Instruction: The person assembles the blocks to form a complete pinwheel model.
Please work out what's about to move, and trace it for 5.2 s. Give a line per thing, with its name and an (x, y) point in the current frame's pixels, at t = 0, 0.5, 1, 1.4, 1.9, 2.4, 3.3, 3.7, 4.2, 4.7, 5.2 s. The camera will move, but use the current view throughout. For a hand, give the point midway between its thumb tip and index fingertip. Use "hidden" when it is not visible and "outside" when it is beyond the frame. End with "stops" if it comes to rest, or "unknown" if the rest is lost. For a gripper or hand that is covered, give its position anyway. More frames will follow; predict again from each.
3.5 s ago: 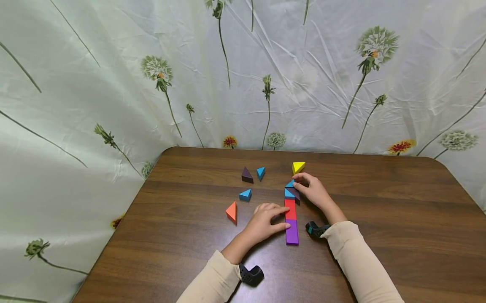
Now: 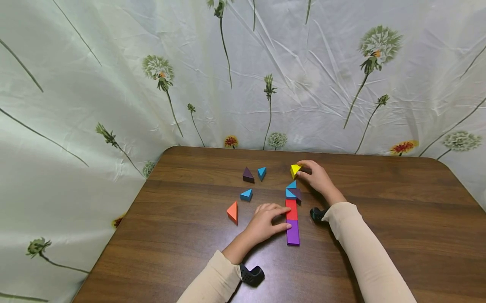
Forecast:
yellow triangular block: (295, 170) (291, 172) (290, 173) (290, 174) (289, 175) (288, 178) stops
right hand: (297, 169) (293, 170) (292, 171) (290, 171) (289, 173) (288, 175) (288, 178) (289, 178) (289, 178) (291, 171) (297, 182)

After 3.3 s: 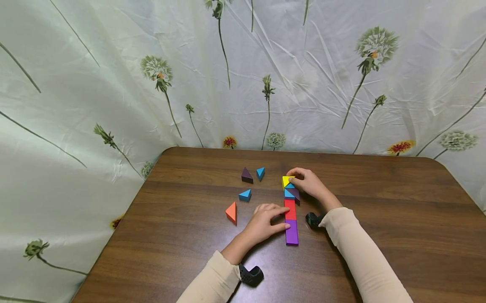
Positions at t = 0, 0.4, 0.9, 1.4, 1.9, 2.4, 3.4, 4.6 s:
small blue triangular block: (245, 194) (245, 194) (245, 194) (245, 194) (245, 194) (245, 194) (240, 191) (231, 187)
left hand: (288, 219) (288, 219) (288, 218) (288, 218) (288, 218) (285, 212) (261, 187) (258, 173)
right hand: (286, 178) (287, 179) (287, 178) (290, 171) (296, 182) (295, 203) (288, 221) (288, 223)

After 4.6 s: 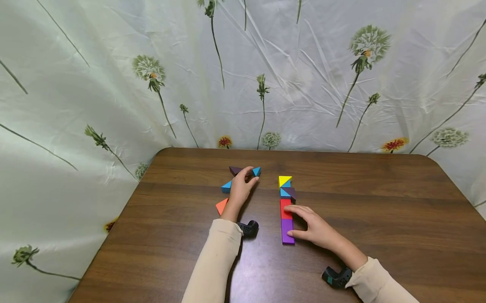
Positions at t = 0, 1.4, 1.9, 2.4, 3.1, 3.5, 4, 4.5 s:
small blue triangular block: (257, 172) (272, 181) (275, 181) stops
small blue triangular block: (226, 187) (227, 186) (227, 186) (227, 186) (227, 186) (227, 186) (219, 187) (213, 187)
orange triangular block: (222, 206) (222, 207) (222, 207) (222, 207) (222, 207) (222, 207) (215, 207) (212, 206)
left hand: (254, 172) (270, 185) (272, 184) (273, 183) (270, 182) (257, 180) (244, 179) (233, 173)

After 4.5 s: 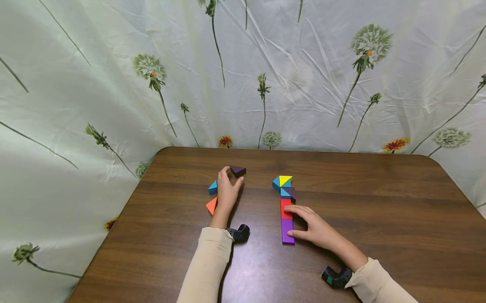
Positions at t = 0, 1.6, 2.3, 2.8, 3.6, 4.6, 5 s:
dark purple triangular block: (238, 171) (253, 177) (264, 184) (269, 185) stops
left hand: (234, 173) (250, 175) (262, 183) (267, 183) (269, 183) (252, 191) (241, 196)

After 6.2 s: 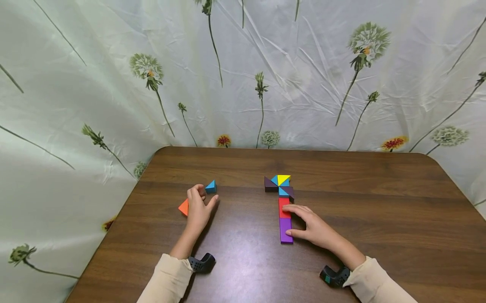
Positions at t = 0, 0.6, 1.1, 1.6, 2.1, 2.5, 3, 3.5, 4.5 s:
small blue triangular block: (211, 186) (211, 186) (220, 184) (253, 184) (267, 191) (269, 194) (268, 193) (271, 191) (272, 190)
left hand: (207, 193) (212, 187) (221, 185) (253, 186) (265, 192) (266, 194) (265, 195) (266, 193) (267, 190)

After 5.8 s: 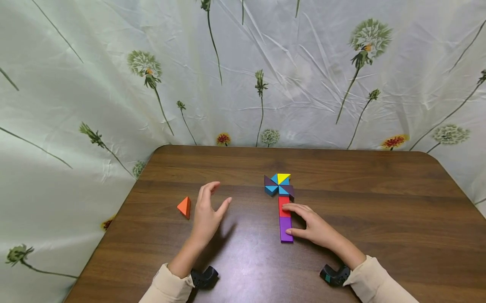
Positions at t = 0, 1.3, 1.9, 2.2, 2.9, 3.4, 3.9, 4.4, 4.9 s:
orange triangular block: (185, 207) (185, 207) (186, 204) (193, 200) (218, 190) (240, 191) (260, 200) (270, 202) (271, 202)
left hand: (222, 192) (182, 210) (184, 209) (191, 205) (218, 194) (240, 196) (261, 203) (270, 205) (270, 207)

